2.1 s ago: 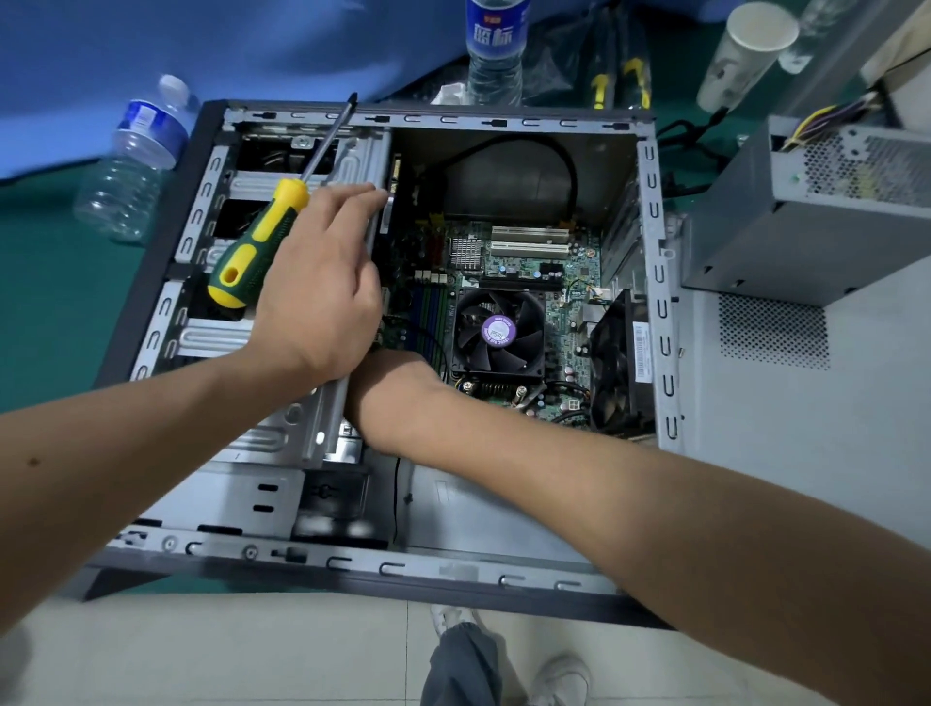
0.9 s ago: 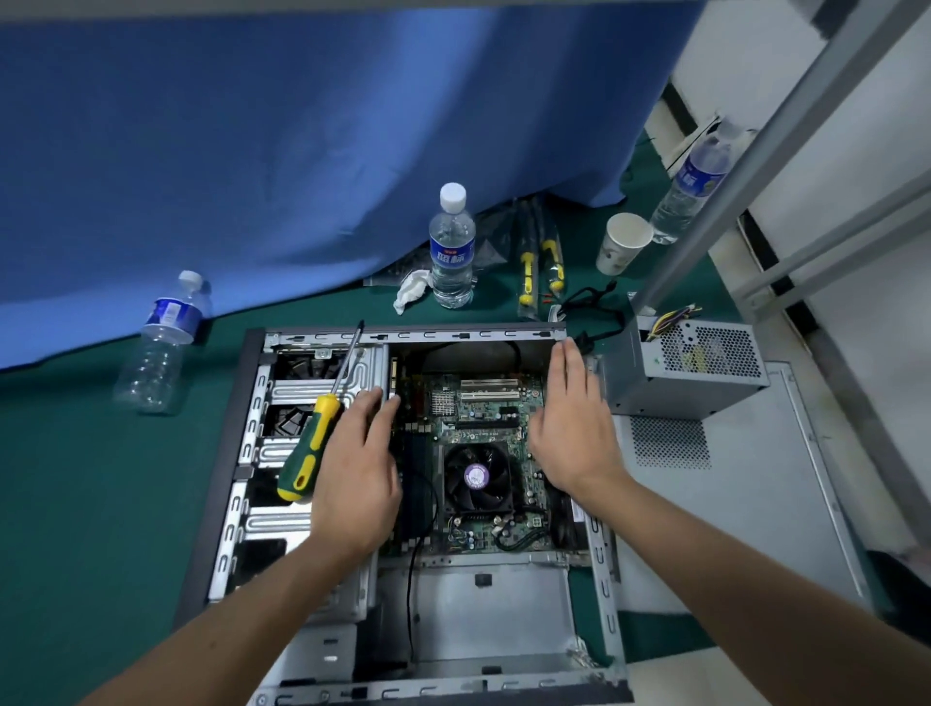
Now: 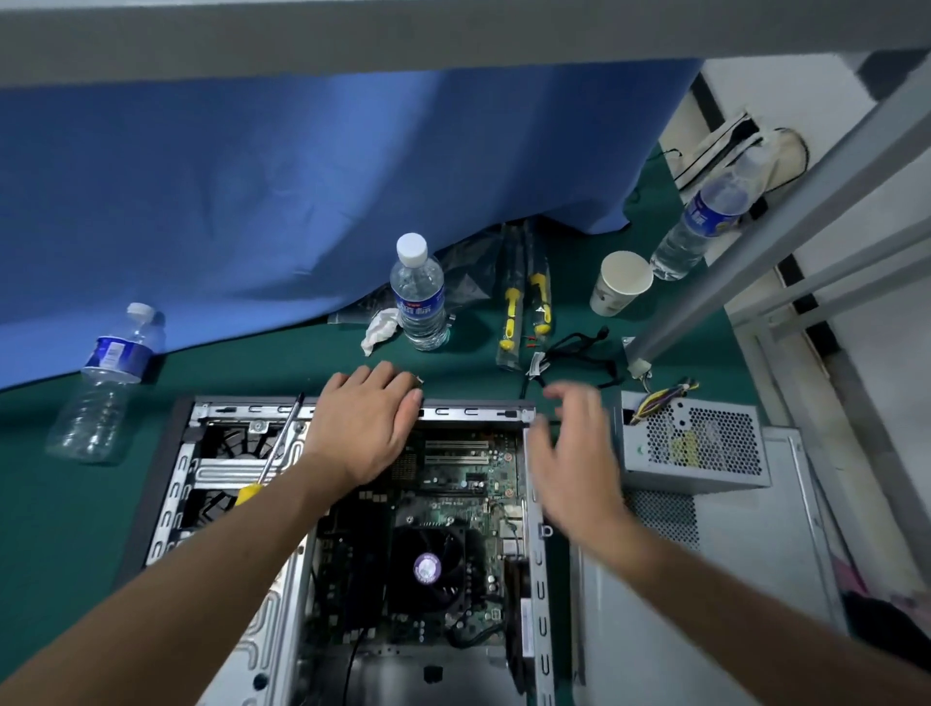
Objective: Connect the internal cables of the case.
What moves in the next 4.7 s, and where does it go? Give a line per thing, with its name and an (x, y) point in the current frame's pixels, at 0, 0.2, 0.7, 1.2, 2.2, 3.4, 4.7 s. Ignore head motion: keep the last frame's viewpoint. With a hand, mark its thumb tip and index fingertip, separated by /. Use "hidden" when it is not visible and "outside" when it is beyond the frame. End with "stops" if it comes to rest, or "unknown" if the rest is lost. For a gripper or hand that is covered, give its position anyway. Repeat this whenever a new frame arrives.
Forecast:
black SATA data cable with white tag: (564, 352) (539, 374) (544, 377) (550, 318) (434, 474) outside (418, 497)
black SATA power cable: (594, 364) (562, 407) (576, 384) (546, 376) (442, 544) outside (208, 602)
left hand: (413, 390)/(401, 397) (413, 390)/(401, 398) (414, 389)/(406, 396) (415, 392)/(407, 399) outside/(168, 516) outside (42, 636)/(67, 632)
right hand: (533, 399)/(539, 373) (526, 363)/(555, 324) (543, 396)/(550, 353) (551, 335)/(550, 307) outside/(275, 459) unknown

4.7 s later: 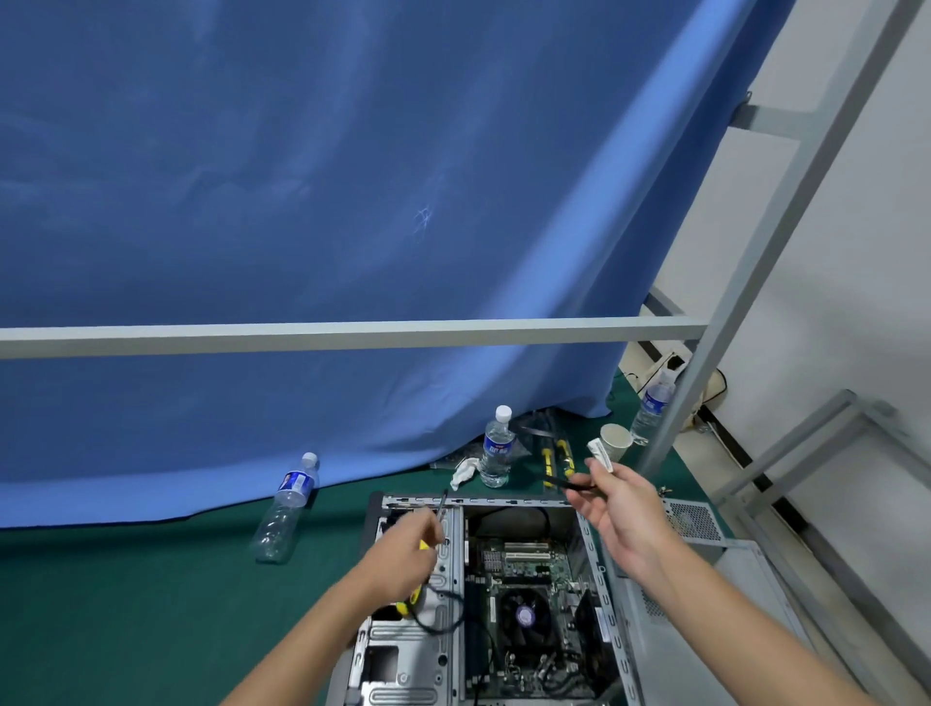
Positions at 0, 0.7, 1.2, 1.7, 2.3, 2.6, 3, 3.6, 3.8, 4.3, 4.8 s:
black SATA data cable with white tag: (573, 486) (545, 511) (531, 502) (548, 513) (607, 510) (632, 513) (632, 527) (573, 542) (564, 540) (509, 523) (486, 534)
black SATA power cable: (435, 600) (422, 655) (431, 645) stops
left hand: (422, 552)/(436, 547) (462, 606)/(449, 545) (498, 470)/(500, 473) (532, 458)/(535, 444) (592, 443)/(589, 429) (571, 455)/(586, 440) (610, 465)/(601, 461) (519, 496)/(518, 487) (408, 507)/(396, 489) (373, 525)/(362, 548) (378, 511)/(367, 540)
right hand: (588, 464)/(581, 468) (559, 491)/(552, 492) (558, 491)/(554, 495) (566, 455)/(561, 449) (637, 453)/(630, 435) (660, 466)/(654, 448) (661, 468)/(650, 442) (578, 489)/(569, 470) (558, 502)/(542, 487) (513, 519)/(507, 516) (492, 533)/(485, 535)

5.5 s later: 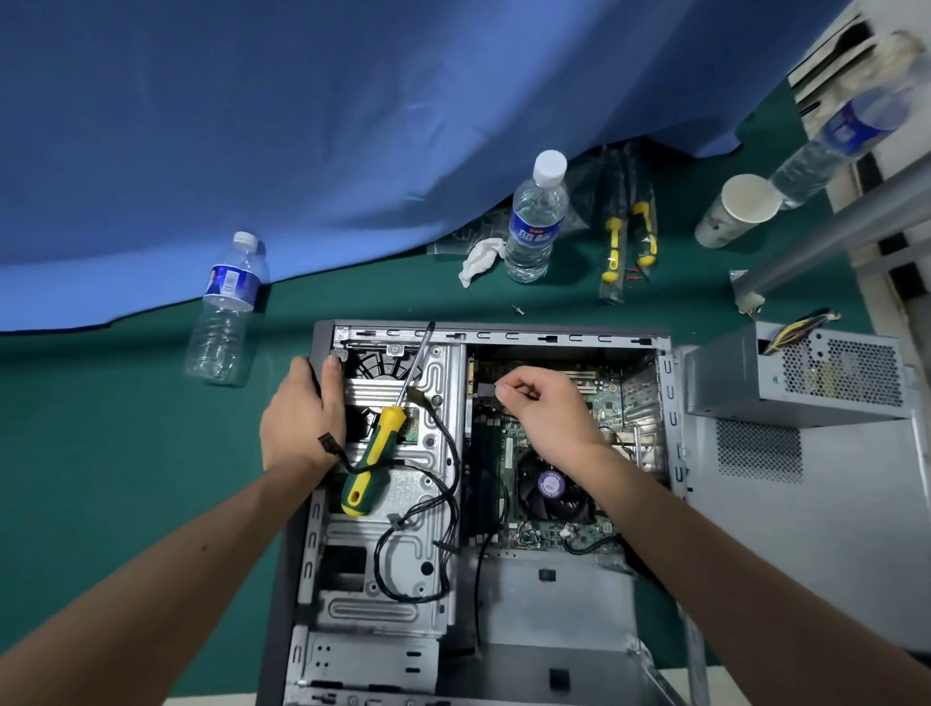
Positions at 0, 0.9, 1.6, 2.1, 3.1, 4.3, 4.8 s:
black SATA data cable with white tag: (490, 390) (480, 389) (483, 387) (483, 388) (478, 389) (540, 395) (552, 405)
right hand: (498, 383)/(491, 394) (490, 380)/(482, 391) (493, 380)/(486, 390) (490, 382)/(484, 395) (486, 380)/(480, 392) (549, 400)/(554, 407) (535, 372)/(549, 415)

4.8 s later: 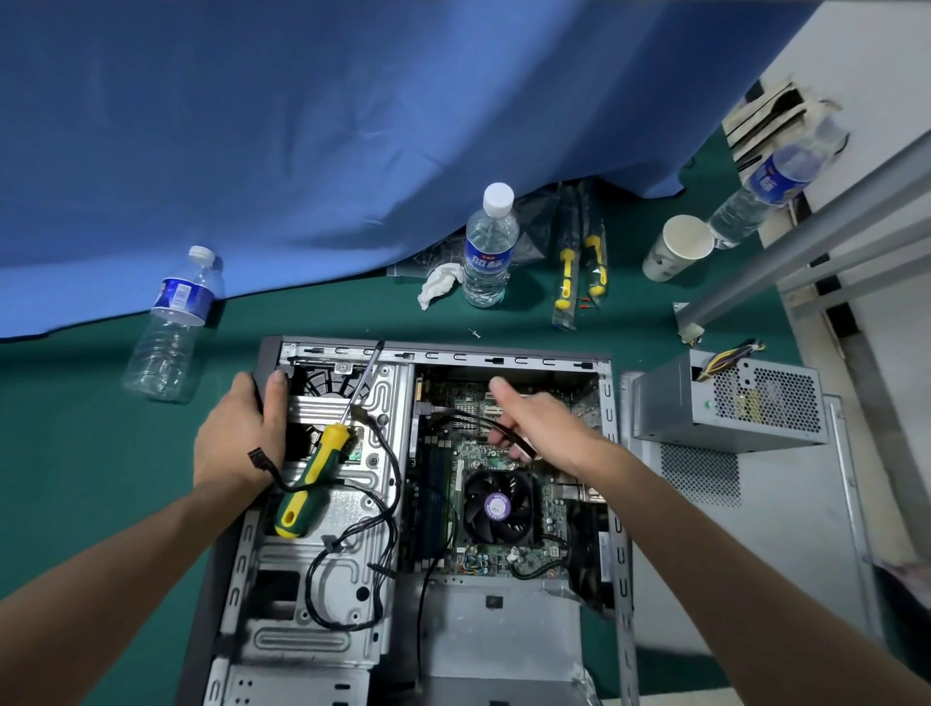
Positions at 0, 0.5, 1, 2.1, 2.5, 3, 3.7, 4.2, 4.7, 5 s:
black SATA data cable with white tag: (498, 426) (486, 423) (488, 437) (494, 433) (491, 429) (494, 420) (497, 409) (490, 411) (496, 406) (488, 412)
left hand: (275, 371)/(258, 414) (276, 370)/(258, 413) (273, 370)/(255, 411) (273, 370)/(256, 407) (272, 367)/(256, 399) (273, 363)/(256, 390) (276, 361)/(258, 394) (275, 358)/(259, 388) (275, 354)/(259, 380) (274, 351)/(257, 379)
right hand: (481, 392)/(496, 437) (498, 420)/(482, 408) (496, 406)/(484, 398) (463, 421)/(449, 417) (475, 424)/(448, 414) (466, 426)/(451, 414) (461, 403)/(464, 401) (453, 405)/(460, 408) (453, 408)/(457, 404) (456, 407)/(454, 414)

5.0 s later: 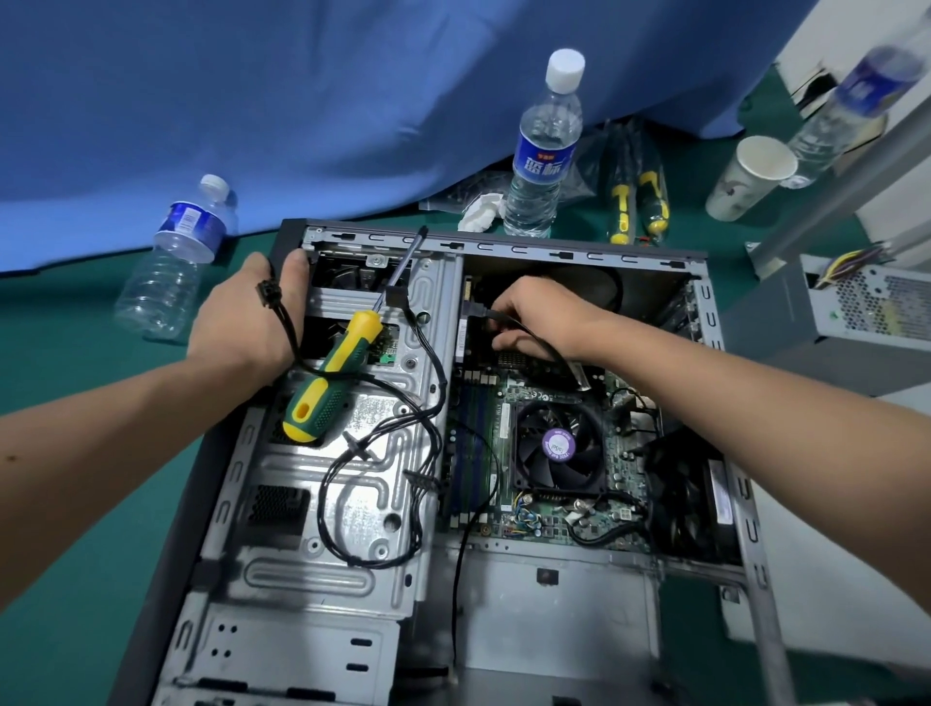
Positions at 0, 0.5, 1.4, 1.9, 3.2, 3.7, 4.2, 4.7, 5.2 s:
black SATA data cable with white tag: (545, 344) (535, 342) (539, 339) (533, 343) (540, 358) (529, 368) (504, 334) (529, 375) (540, 370)
right hand: (505, 341)/(505, 345) (493, 353)/(507, 352) (492, 350)/(504, 349) (509, 347)/(517, 347) (494, 344)/(514, 363) (503, 335)/(508, 352) (477, 312)/(476, 331) (489, 343)/(489, 347) (493, 314)/(491, 333)

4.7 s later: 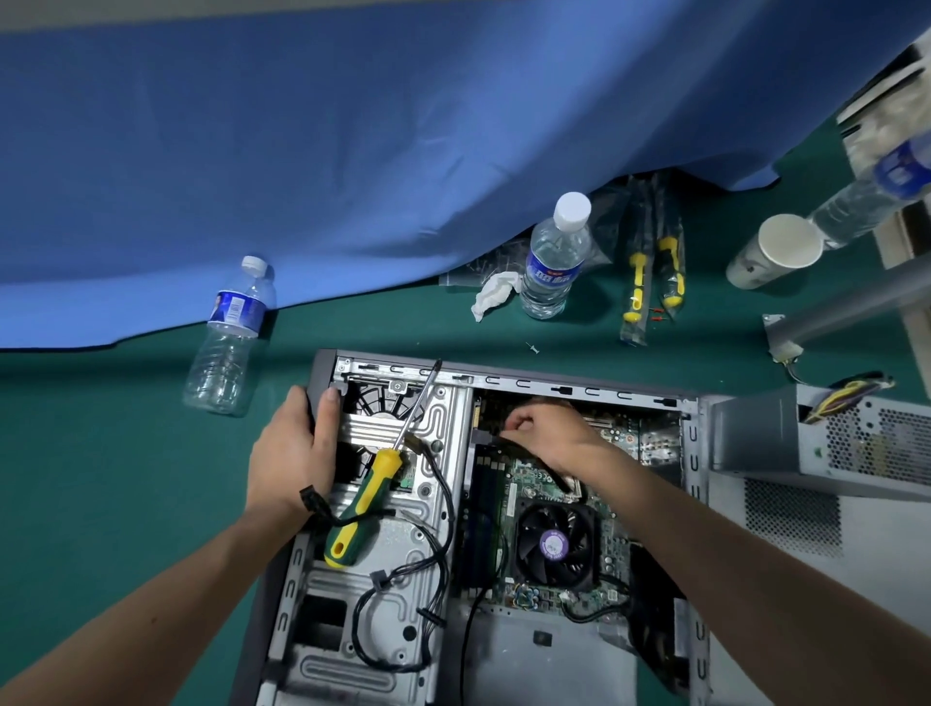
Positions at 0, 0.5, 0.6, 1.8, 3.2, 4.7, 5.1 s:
black SATA data cable with white tag: (535, 460) (544, 460) (523, 447) (559, 465) stops
black SATA power cable: (406, 569) (406, 569) (406, 569) (434, 596) (471, 587) outside (546, 648)
left hand: (328, 390)/(310, 433) (328, 390)/(311, 431) (327, 389)/(311, 430) (304, 441)/(305, 416) (336, 528)/(327, 511) (492, 599)/(528, 608) (437, 548)/(445, 561)
right hand: (499, 435)/(500, 434) (502, 412)/(501, 426) (503, 403)/(493, 429) (480, 556)/(487, 538) (692, 553)/(683, 534) (862, 576)/(839, 555) (782, 530)/(762, 500)

